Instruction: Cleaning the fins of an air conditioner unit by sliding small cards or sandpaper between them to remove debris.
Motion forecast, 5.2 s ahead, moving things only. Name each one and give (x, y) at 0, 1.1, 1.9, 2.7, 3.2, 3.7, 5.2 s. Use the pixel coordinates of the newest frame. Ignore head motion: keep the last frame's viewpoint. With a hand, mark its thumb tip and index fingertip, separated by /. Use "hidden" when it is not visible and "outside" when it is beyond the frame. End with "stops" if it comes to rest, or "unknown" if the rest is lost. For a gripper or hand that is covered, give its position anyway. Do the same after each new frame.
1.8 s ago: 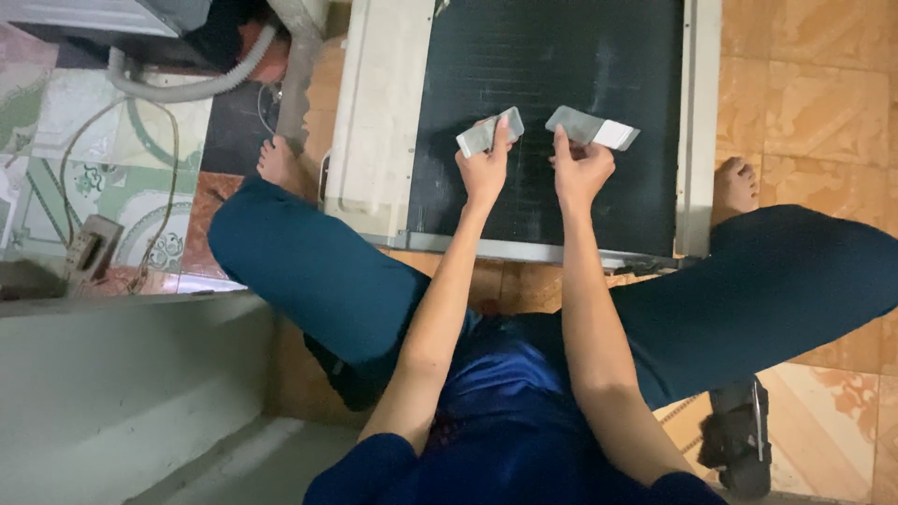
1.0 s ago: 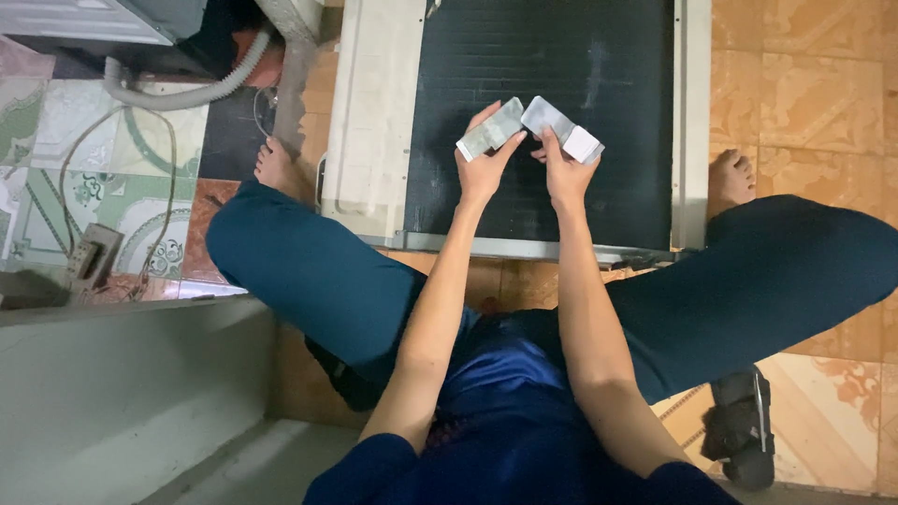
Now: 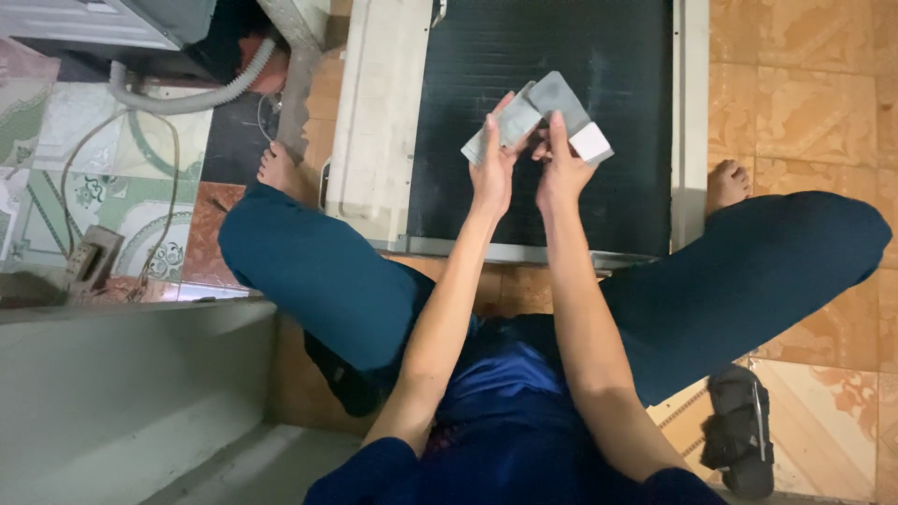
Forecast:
plain light gray card: (502, 123) (504, 125) (490, 116) (487, 120) (486, 120) (481, 118) (493, 140)
gray card with white label: (570, 119) (566, 120) (605, 128) (598, 133) (663, 121) (627, 131) (578, 132)
left hand: (489, 116)/(507, 94) (494, 117)/(508, 96) (487, 105)/(513, 89) (481, 109)/(512, 94) (483, 106)/(503, 89) (495, 118)/(483, 101) (497, 129)/(501, 126)
right hand: (553, 114)/(559, 124) (553, 117)/(557, 130) (577, 135)/(599, 120) (562, 132)/(580, 147) (640, 118)/(661, 123) (611, 127)/(615, 125) (560, 137)/(571, 119)

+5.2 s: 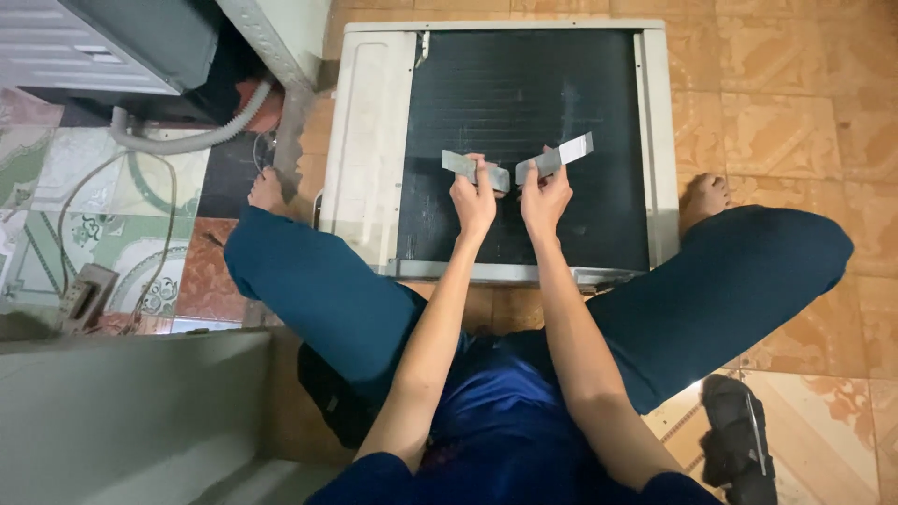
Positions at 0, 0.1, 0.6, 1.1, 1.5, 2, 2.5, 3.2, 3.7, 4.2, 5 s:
plain light gray card: (476, 170) (470, 170) (464, 169) (479, 162) (483, 138) (509, 159) (499, 153) (503, 156) (504, 146) stops
gray card with white label: (554, 159) (557, 158) (563, 161) (554, 148) (555, 158) (540, 155) (535, 153) (531, 155) (532, 143) stops
left hand: (479, 160)/(483, 157) (472, 158)/(477, 155) (501, 166)/(475, 152) (506, 171)/(500, 160) (497, 162)/(497, 171) (491, 172)/(496, 149) (488, 168)/(481, 150) (499, 170)/(486, 147) (505, 161)/(495, 142) (507, 163)/(496, 145) (498, 160)/(494, 147)
right hand: (538, 164)/(547, 147) (541, 163)/(548, 147) (525, 169)/(555, 146) (537, 164)/(532, 151) (541, 164)/(530, 173) (528, 171)/(531, 172) (518, 166)/(533, 173) (515, 171)/(532, 175) (508, 170)/(523, 168) (549, 137)/(527, 167) (546, 140)/(527, 170)

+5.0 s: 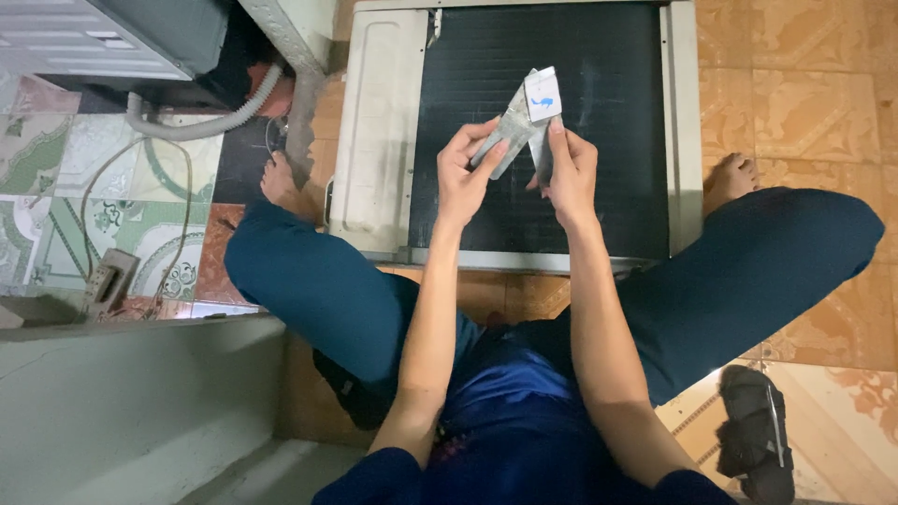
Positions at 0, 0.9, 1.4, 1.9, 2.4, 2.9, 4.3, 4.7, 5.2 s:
plain light gray card: (511, 126) (492, 139) (494, 129) (502, 155) (492, 171) (487, 179) stops
gray card with white label: (543, 123) (530, 133) (528, 129) (534, 144) (525, 161) (521, 174) (525, 172) (525, 172) (518, 176)
left hand: (507, 142)/(503, 127) (488, 141)/(489, 117) (485, 142)/(484, 116) (503, 173)/(499, 136) (510, 181)/(509, 154) (505, 190)/(505, 174) (504, 191)/(485, 140) (504, 188)/(487, 145) (497, 191)/(481, 150)
right hand: (558, 120)/(538, 152) (542, 126)/(522, 156) (536, 126)/(517, 165) (539, 132)/(535, 187) (533, 143)/(537, 199) (527, 151)/(539, 204) (528, 154)/(539, 210) (527, 151)/(538, 209) (519, 158)/(533, 214)

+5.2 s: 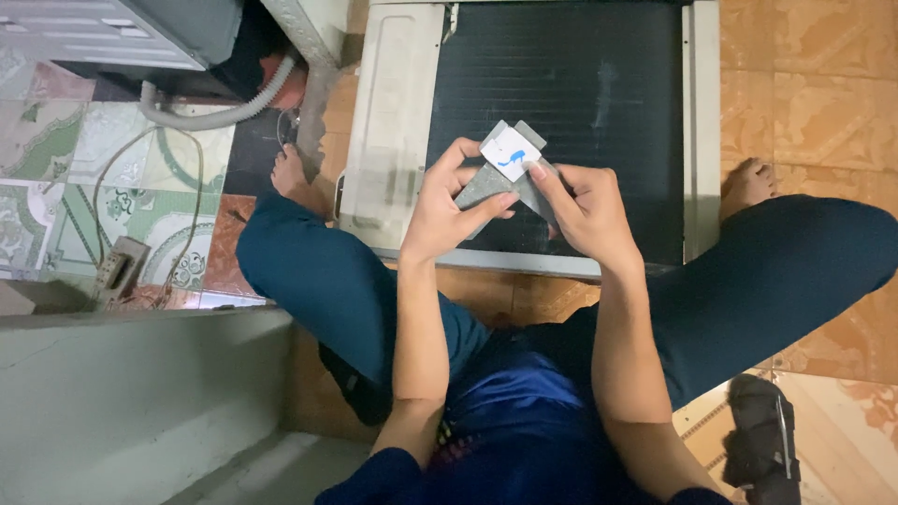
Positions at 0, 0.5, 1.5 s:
plain light gray card: (497, 178) (508, 174) (540, 116)
gray card with white label: (533, 180) (545, 185) (511, 161)
left hand: (511, 194)/(496, 152) (524, 202)/(526, 169) (501, 160)/(491, 142)
right hand: (535, 161)/(546, 219) (542, 165)/(563, 217) (538, 166)/(539, 145)

